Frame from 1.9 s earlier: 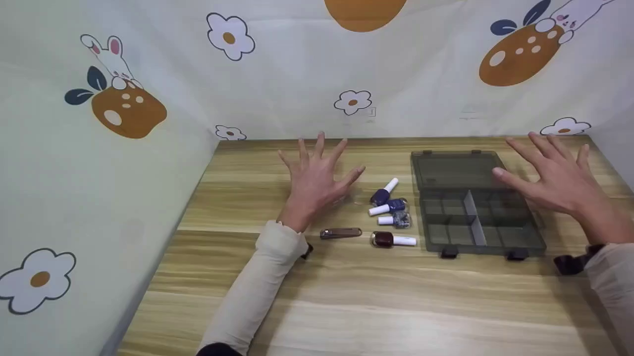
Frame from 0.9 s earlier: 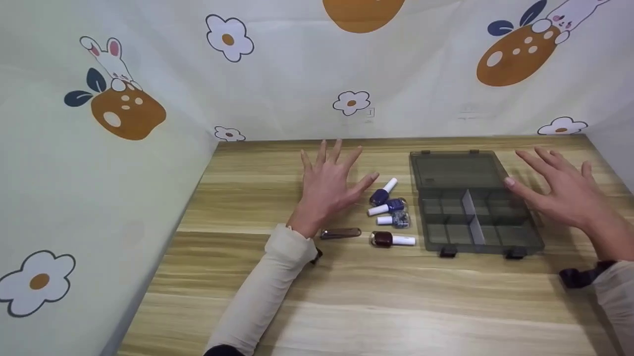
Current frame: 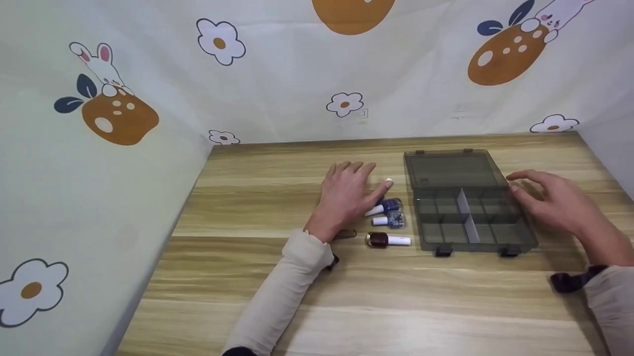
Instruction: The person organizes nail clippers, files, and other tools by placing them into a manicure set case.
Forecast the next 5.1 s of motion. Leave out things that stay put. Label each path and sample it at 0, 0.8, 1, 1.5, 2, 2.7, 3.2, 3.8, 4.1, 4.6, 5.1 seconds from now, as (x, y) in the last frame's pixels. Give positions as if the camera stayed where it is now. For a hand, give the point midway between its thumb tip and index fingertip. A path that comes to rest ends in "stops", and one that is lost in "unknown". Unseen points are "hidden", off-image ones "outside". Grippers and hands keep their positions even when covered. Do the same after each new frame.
navy nail polish bottle: (384, 187) (379, 188) (380, 189) (379, 189) (380, 190) (391, 184) (416, 183) (438, 186) (438, 190) (435, 201) (435, 201)
left hand: (378, 177) (380, 192) (381, 194) (381, 193) (380, 198) (392, 189) (412, 187) (433, 190) (435, 194) (425, 191) (418, 193)

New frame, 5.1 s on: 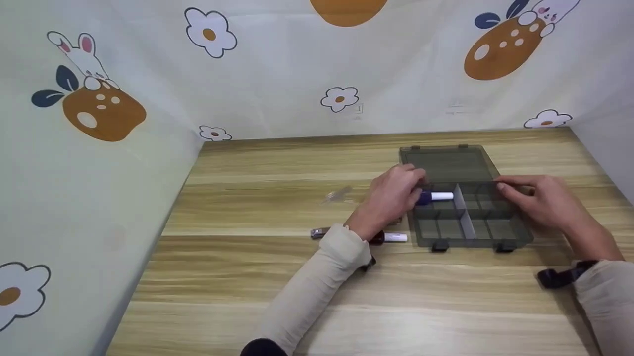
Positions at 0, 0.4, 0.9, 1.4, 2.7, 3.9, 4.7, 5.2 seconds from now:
blue glitter nail polish bottle: (384, 203) (384, 203) (384, 203) (384, 203) (383, 198) (409, 191) (431, 195) (436, 199)
left hand: (415, 189) (408, 192) (389, 201) (385, 205) (389, 202) (416, 194) (437, 198) (444, 202)

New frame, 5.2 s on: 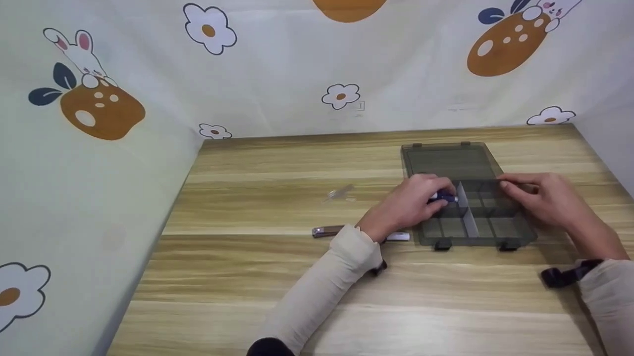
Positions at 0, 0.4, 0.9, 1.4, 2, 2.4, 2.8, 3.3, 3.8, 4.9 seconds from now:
silver glitter nail polish bottle: (393, 218) (393, 218) (393, 218) (393, 218) (393, 218) (391, 217) (391, 215) (393, 206) (406, 204) (447, 211)
left hand: (447, 200) (446, 200) (437, 204) (416, 202) (392, 212) (396, 222) (397, 219) (400, 210) (413, 209) (454, 214)

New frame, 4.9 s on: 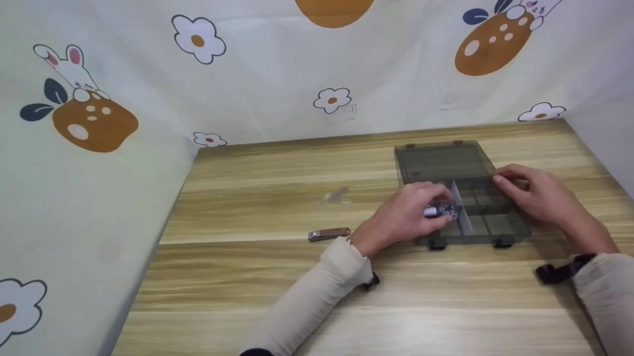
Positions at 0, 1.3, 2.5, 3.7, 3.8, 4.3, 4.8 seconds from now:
silver glitter nail polish bottle: (441, 211) (440, 226) stops
dark red nail polish bottle: hidden hidden (385, 236) (387, 224) (389, 220) (406, 216) (434, 215)
left hand: (447, 213) (436, 215) (397, 237) (384, 232) (387, 229) (405, 222) (435, 222)

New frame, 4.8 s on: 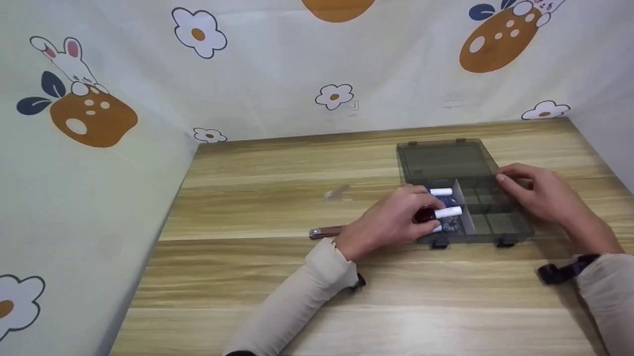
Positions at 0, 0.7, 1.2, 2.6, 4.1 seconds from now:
dark red nail polish bottle: (436, 214) (448, 222) (441, 232) stops
left hand: (437, 220) (450, 229) (443, 221) (365, 201) (350, 202)

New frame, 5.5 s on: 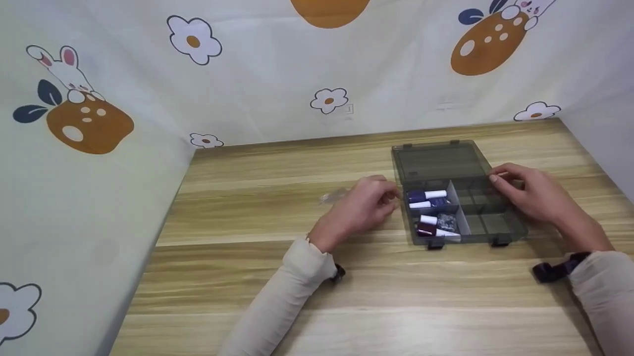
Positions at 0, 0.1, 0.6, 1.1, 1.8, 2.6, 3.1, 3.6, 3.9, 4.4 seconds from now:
clear plastic nail tip: (398, 197) (403, 198) (428, 201) (453, 199) (465, 196) hidden hidden hidden hidden hidden
left hand: (394, 205) (398, 205) (427, 206) (450, 202) (458, 198) (450, 200) (428, 204) (404, 203) (388, 202) (359, 200)

